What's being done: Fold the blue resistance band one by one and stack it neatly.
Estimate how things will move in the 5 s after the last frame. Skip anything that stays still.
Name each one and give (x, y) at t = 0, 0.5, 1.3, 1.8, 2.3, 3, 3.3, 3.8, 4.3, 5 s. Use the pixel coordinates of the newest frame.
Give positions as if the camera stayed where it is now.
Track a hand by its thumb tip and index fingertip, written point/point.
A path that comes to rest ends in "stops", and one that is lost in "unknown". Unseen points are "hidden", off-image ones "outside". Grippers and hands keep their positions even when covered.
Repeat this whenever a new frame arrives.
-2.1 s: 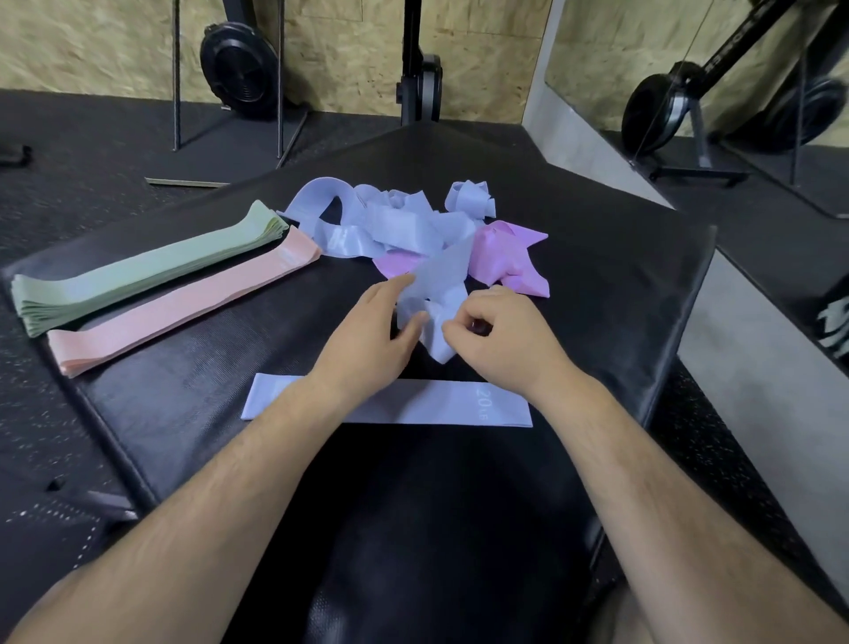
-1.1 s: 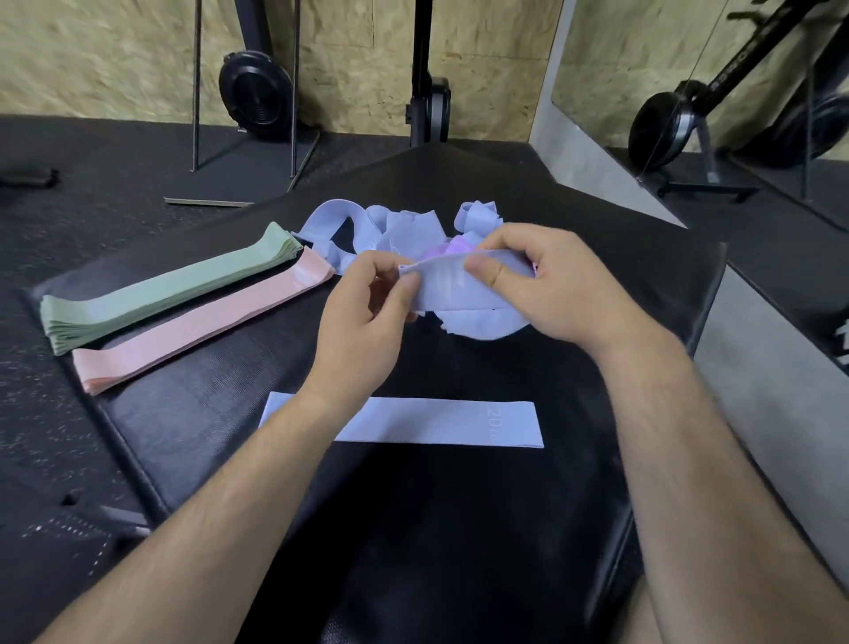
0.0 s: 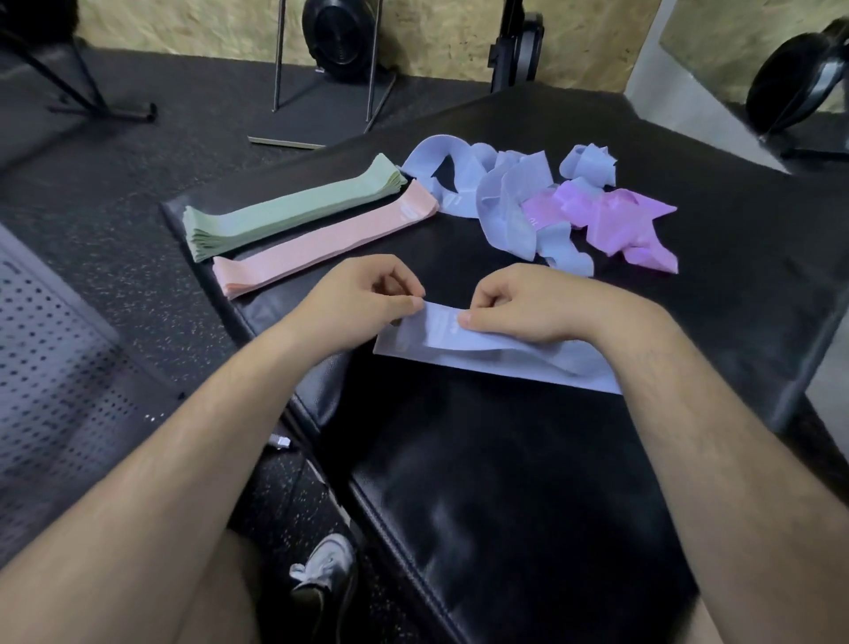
blue resistance band: (494, 340) (481, 357) (490, 361) (505, 356) (510, 361) (520, 359) (525, 353) (548, 368) (563, 360) (484, 351)
left hand: (420, 302)/(421, 300) (396, 314)/(395, 314) (408, 326)/(420, 296) (438, 336)/(435, 292) (442, 338)/(432, 290) (502, 356)/(485, 304) (500, 353)/(485, 300) (537, 348)/(527, 299) (557, 355)/(551, 306) (593, 351)/(592, 306)
right hand: (462, 314)/(486, 325) (434, 330)/(469, 339) (432, 329)/(468, 337) (463, 335)/(494, 341) (488, 350)/(534, 346) (529, 348)/(556, 354) (546, 340)/(586, 350) (544, 351)/(582, 355) (578, 349)/(608, 360) (604, 362)/(628, 366)

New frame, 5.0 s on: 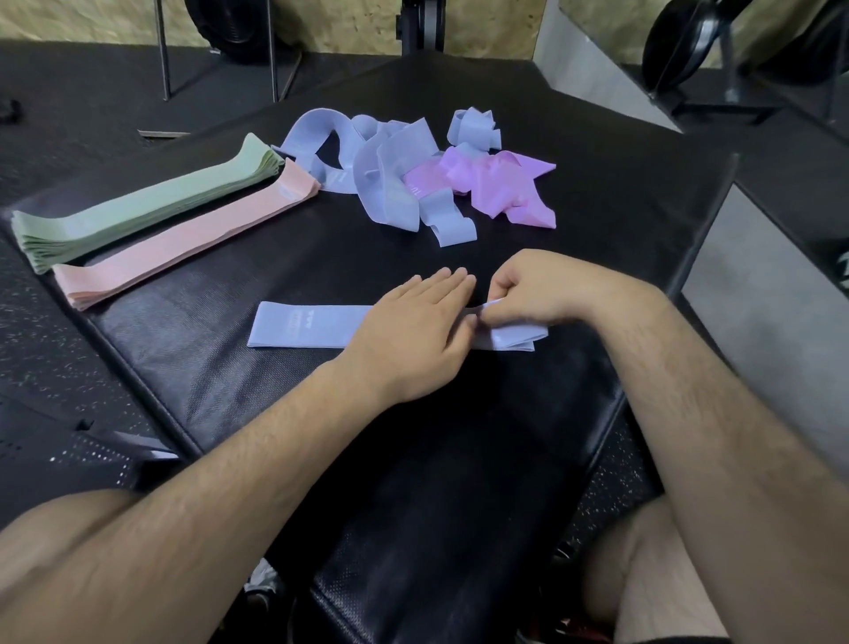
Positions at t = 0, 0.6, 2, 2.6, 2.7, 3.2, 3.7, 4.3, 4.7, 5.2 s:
blue resistance band: (365, 327) (380, 327) (409, 336) stops
blue resistance band: (389, 175) (389, 175) (389, 175) (394, 189) (391, 186) (390, 181) (376, 186) (348, 184) (398, 255) (376, 316)
blue resistance band: (446, 218) (446, 218) (439, 212) (443, 231) (439, 230) hidden hidden hidden hidden (439, 236)
left hand: (466, 311)/(467, 268) (493, 324)/(490, 273) (437, 256)/(444, 241) (386, 259)/(398, 236) (382, 252)/(396, 239) (373, 220)/(379, 213) (328, 210)/(341, 200) (258, 164)/(268, 135) (307, 223)/(313, 209) (279, 291)/(272, 287)
right hand: (483, 321)/(504, 322) (512, 318)/(516, 323) (459, 248)/(444, 246) (453, 255)/(455, 263) (441, 253)/(437, 259) (402, 225)/(402, 230) (374, 241)/(362, 238) (353, 172)/(358, 179) (350, 200)/(417, 230) (319, 300)/(352, 311)

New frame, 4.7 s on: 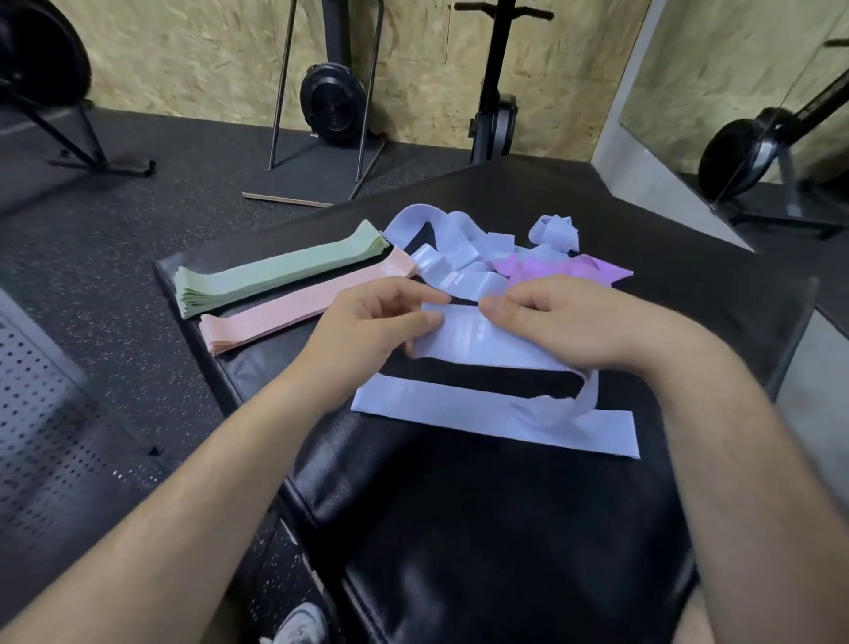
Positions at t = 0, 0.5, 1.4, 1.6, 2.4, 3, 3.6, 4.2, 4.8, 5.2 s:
blue resistance band: (497, 345) (454, 398) (466, 415) (469, 414) (479, 415) (495, 417) (495, 406) (523, 423) (525, 409) (524, 416)
left hand: (439, 316)/(444, 304) (386, 363)/(382, 359) (388, 380)/(403, 360) (404, 385)/(409, 348) (416, 393)/(408, 349) (456, 399)/(455, 354) (458, 402)/(453, 355) (499, 409)/(500, 366) stops
right hand: (481, 303)/(536, 335) (421, 376)/(448, 390) (412, 385)/(440, 393) (411, 379)/(439, 395) (447, 399)/(489, 396) (459, 394)/(492, 399) (495, 396)/(537, 400) (499, 407)/(543, 401) (536, 400)/(566, 408) (548, 413)/(576, 419)

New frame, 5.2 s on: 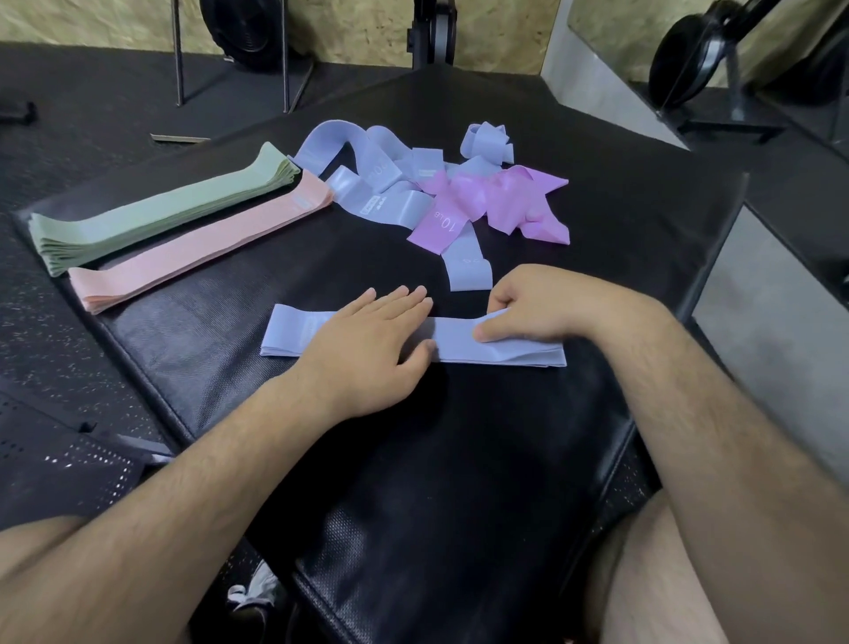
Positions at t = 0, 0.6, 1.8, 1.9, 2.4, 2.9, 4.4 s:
blue resistance band: (444, 339) (374, 334) (377, 336) (378, 335) (430, 350) stops
blue resistance band: (464, 259) (464, 259) (464, 259) (464, 259) (467, 257) (452, 231) (398, 196)
left hand: (426, 332)/(428, 288) (481, 341)/(480, 293) (516, 339)/(517, 297) (512, 335)/(517, 296) (444, 287)/(456, 262) (446, 252)/(432, 224) (322, 190)/(327, 194)
right hand: (474, 334)/(503, 336) (497, 331)/(517, 333) (554, 343)/(546, 333) (554, 339)/(547, 335) (484, 289)/(474, 260) (481, 223)/(484, 252) (443, 166)/(430, 169)

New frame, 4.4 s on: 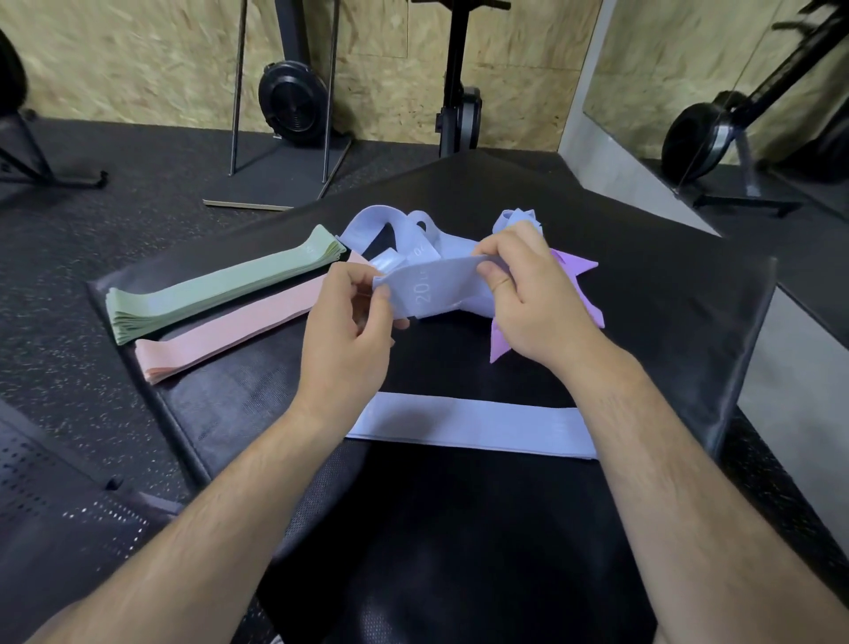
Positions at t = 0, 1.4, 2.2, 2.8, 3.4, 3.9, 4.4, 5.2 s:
blue resistance band: (444, 285) (447, 429) (449, 440) (453, 433) (462, 423) (468, 435) (467, 426) (496, 431)
left hand: (381, 286)/(384, 290) (350, 378)/(344, 384) (334, 376)/(339, 369) (378, 403)/(378, 360) (381, 407)/(377, 358) (423, 414)/(424, 372) (440, 415)/(438, 367) (477, 408)/(477, 365)
right hand: (489, 263)/(476, 265) (402, 390)/(409, 398) (374, 403)/(404, 395) (402, 404)/(438, 412) (438, 405)/(479, 405) (438, 409)/(467, 409) (463, 406)/(488, 414) (492, 412)/(519, 414)

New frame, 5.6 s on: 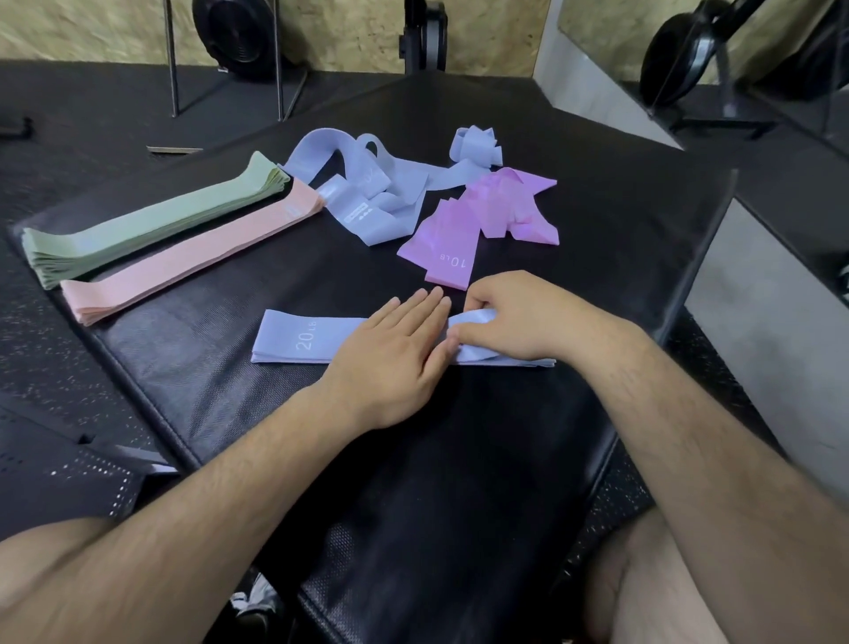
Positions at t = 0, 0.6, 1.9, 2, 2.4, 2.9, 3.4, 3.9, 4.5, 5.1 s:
blue resistance band: (458, 339) (460, 342) (401, 341) (397, 334) stops
blue resistance band: (370, 212) (370, 212) (370, 212) (370, 212) (370, 212) (370, 212) (390, 238) (395, 261) (401, 182) (431, 297)
left hand: (450, 338)/(444, 293) (455, 338)/(446, 292) (507, 330)/(508, 279) (501, 315)/(504, 267) (404, 264)/(402, 241) (387, 254)/(386, 257) (377, 253)/(384, 247) (373, 253)/(375, 262) (337, 138)/(342, 148) (346, 242)/(350, 242)
right hand: (451, 329)/(477, 329) (500, 328)/(509, 327) (538, 329)/(522, 323) (524, 312)/(507, 301) (425, 262)/(405, 248) (418, 247)/(396, 240) (425, 257)/(402, 226) (425, 256)/(409, 238) (388, 149)/(402, 178) (390, 263)/(414, 283)

